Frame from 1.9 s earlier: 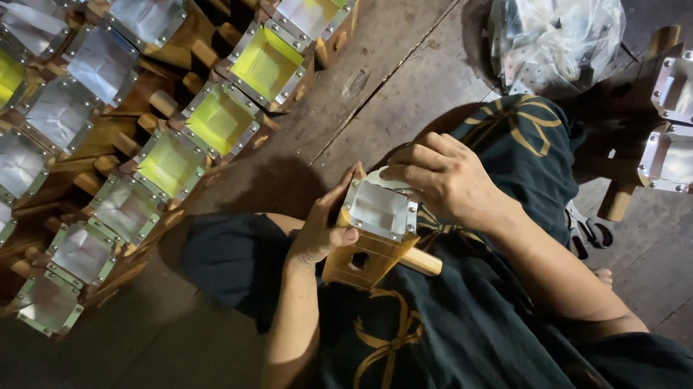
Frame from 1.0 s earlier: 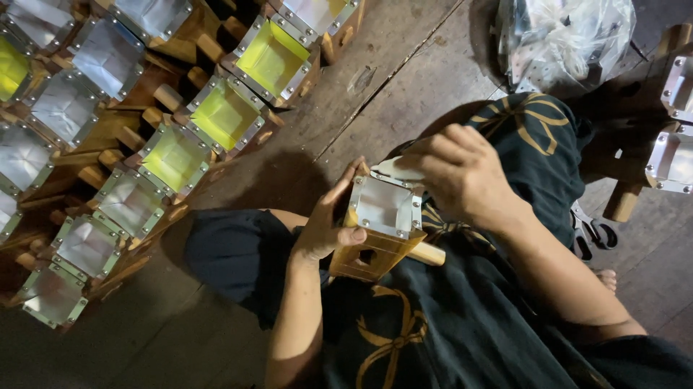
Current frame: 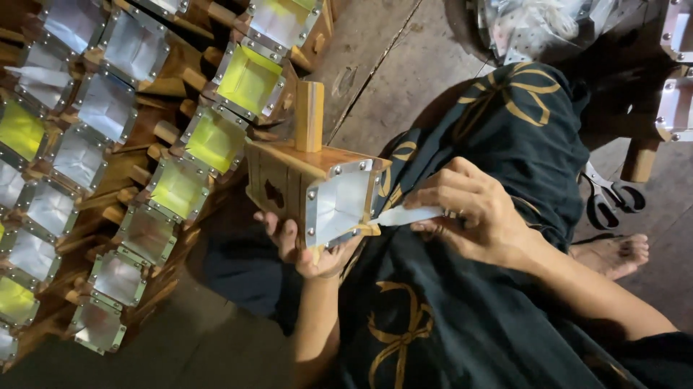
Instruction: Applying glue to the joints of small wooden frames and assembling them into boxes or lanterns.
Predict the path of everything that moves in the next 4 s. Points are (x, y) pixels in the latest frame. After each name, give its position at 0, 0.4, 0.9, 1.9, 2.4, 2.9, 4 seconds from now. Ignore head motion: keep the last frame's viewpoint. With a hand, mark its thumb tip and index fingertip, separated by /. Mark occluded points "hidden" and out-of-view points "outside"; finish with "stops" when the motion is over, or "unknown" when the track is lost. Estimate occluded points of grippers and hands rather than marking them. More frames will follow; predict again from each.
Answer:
wooden box with handle and metal-rimmed tray: (314, 192) (315, 194) (319, 195) (322, 168) (328, 181) (335, 186) (336, 181)
small white glue bottle: (409, 215) (400, 221) (402, 221) (394, 97) (406, 98) (407, 100) (405, 95)
left hand: (356, 227)/(303, 255) (363, 227)/(318, 274) (354, 235)/(320, 270) (360, 190)/(286, 184) (333, 217)/(294, 204) (307, 198)/(300, 188) (326, 187)/(309, 177)
right hand: (410, 226)/(405, 209) (407, 230)/(397, 215) (417, 225)/(400, 216) (388, 107)/(404, 98) (402, 111)/(419, 88) (411, 112)/(423, 95) (354, 174)/(366, 150)

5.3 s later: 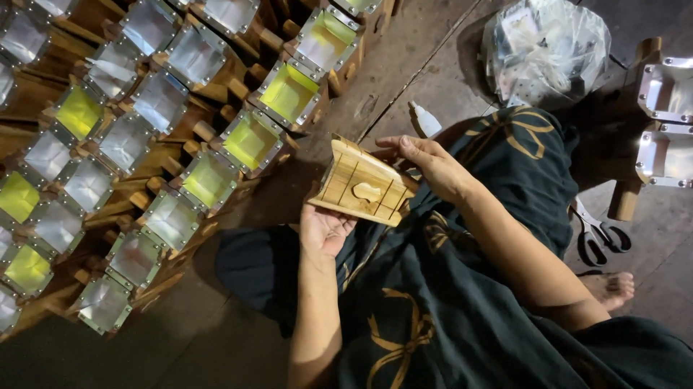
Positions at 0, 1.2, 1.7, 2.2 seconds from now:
wooden box with handle and metal-rimmed tray: (363, 186) (364, 175) (380, 213) (354, 220)
left hand: (312, 186)/(334, 191) (351, 199)/(327, 184) (352, 212)/(358, 174) (346, 194)/(351, 164)
right hand: (399, 138)/(378, 142) (361, 208)/(371, 141) (376, 186)/(350, 149) (363, 232)/(338, 208)

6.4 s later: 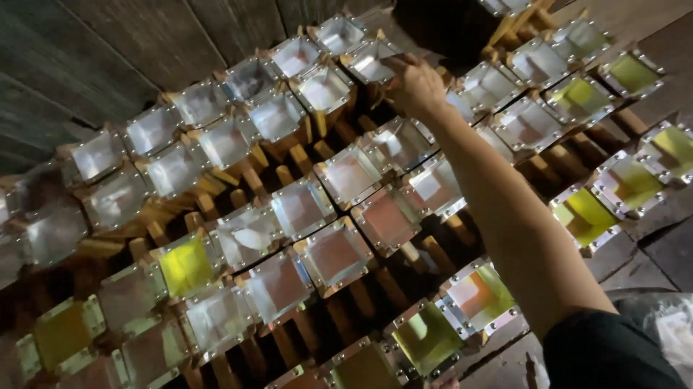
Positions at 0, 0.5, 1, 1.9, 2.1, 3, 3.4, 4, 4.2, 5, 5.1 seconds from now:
wooden box with handle and metal-rimmed tray: (375, 67) (375, 71) (385, 85) hidden hidden hidden hidden hidden hidden hidden hidden
small white glue bottle: hidden hidden (541, 381) (541, 381) (541, 381) (541, 381) (541, 381) (541, 381) (540, 378) (582, 384) outside
right hand: (395, 84)/(382, 63) (382, 88)/(379, 91) (462, 164)/(457, 157) outside outside outside outside outside outside outside outside

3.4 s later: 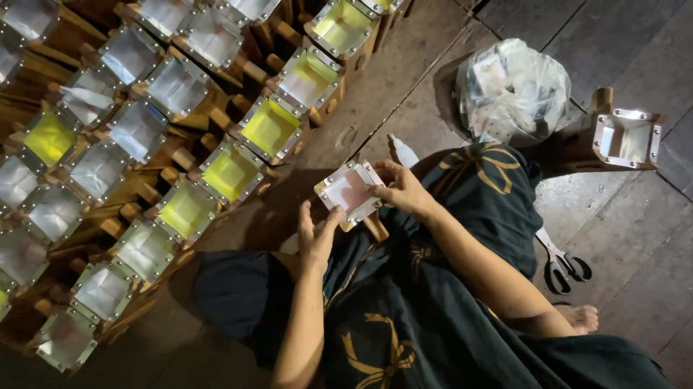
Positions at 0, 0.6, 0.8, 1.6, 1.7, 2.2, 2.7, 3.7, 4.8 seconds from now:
small white glue bottle: (404, 152) (404, 152) (405, 150) (428, 139) (435, 151) (383, 239) (377, 243) (377, 237) (419, 206)
wooden box with handle and metal-rimmed tray: (351, 194) (350, 194) (356, 197) (335, 194) (338, 194) (325, 183) stops
left hand: (341, 209)/(313, 199) (341, 199)/(316, 183) (347, 220)/(318, 195) (331, 224)/(301, 210) (336, 226)/(303, 211) (338, 229)/(307, 230) (342, 232)/(312, 234) (344, 233)/(315, 237) (346, 237)/(313, 240)
right hand: (363, 188)/(365, 168) (368, 179)/(365, 162) (405, 153)/(413, 140) (418, 148)/(430, 139) (426, 160)/(435, 148) (383, 245)/(382, 227) (375, 244)/(373, 238) (380, 237)/(372, 233) (413, 213)/(418, 199)

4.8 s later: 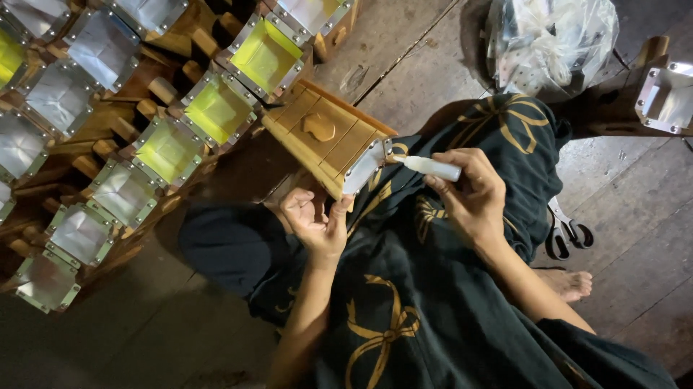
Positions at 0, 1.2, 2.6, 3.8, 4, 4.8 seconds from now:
small white glue bottle: (431, 168) (414, 176) (427, 174) (395, 183) (395, 183) (400, 181)
wooden box with handle and metal-rimmed tray: (328, 138) (343, 142) (333, 169) (328, 174) stops
left hand: (349, 198)/(312, 198) (358, 201)/(325, 204) (357, 177)/(316, 175) (364, 170)/(334, 153) stops
right hand: (427, 176)/(435, 161) (409, 176)/(410, 171) (420, 180)/(427, 169) (390, 187)/(392, 178) (390, 186)/(392, 178) (396, 183)/(400, 173)

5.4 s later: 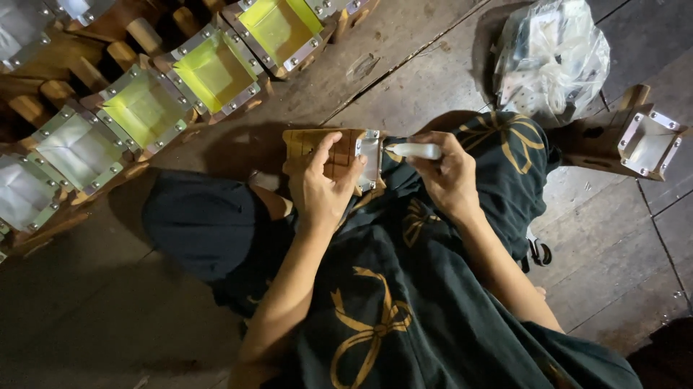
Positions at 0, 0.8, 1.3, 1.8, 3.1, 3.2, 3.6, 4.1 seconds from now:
small white glue bottle: (416, 151) (400, 147) (416, 137) (441, 153) (419, 183) (430, 176) (447, 151) (398, 133)
wooden box with handle and metal-rimmed tray: (334, 159) (331, 161) (334, 158) (356, 186) (359, 204) (359, 204) (350, 199) (362, 197)
left hand: (366, 158)/(341, 135) (371, 161)/(346, 137) (366, 155)/(342, 131) (373, 168)/(349, 143) (379, 186)/(355, 164) (374, 187)/(352, 162) (349, 156)/(358, 153) (359, 150)/(357, 163)
right hand: (410, 155)/(420, 137) (390, 152)/(394, 137) (407, 144)/(417, 125) (440, 155)/(446, 140) (413, 190)/(413, 175) (425, 181)/(428, 166) (439, 162)/(448, 138) (411, 130)/(405, 123)

